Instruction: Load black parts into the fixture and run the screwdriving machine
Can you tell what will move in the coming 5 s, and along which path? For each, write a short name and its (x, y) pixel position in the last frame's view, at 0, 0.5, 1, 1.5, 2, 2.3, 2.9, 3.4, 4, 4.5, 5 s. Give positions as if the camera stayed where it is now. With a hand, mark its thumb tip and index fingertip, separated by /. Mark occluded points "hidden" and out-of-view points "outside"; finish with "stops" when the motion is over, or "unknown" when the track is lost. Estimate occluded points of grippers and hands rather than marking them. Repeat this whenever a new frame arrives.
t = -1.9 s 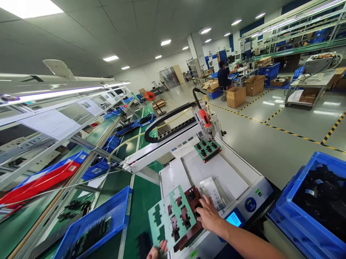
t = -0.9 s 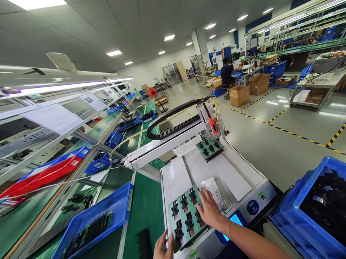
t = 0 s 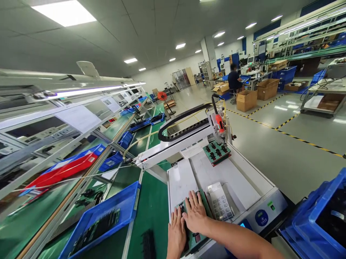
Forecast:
right hand: (182, 215)/(185, 199) (183, 218)/(185, 199) (181, 195)/(185, 184) (180, 196)/(186, 185) (179, 208)/(180, 196) (181, 216)/(183, 199) (181, 216)/(183, 202) (181, 217)/(184, 204) stops

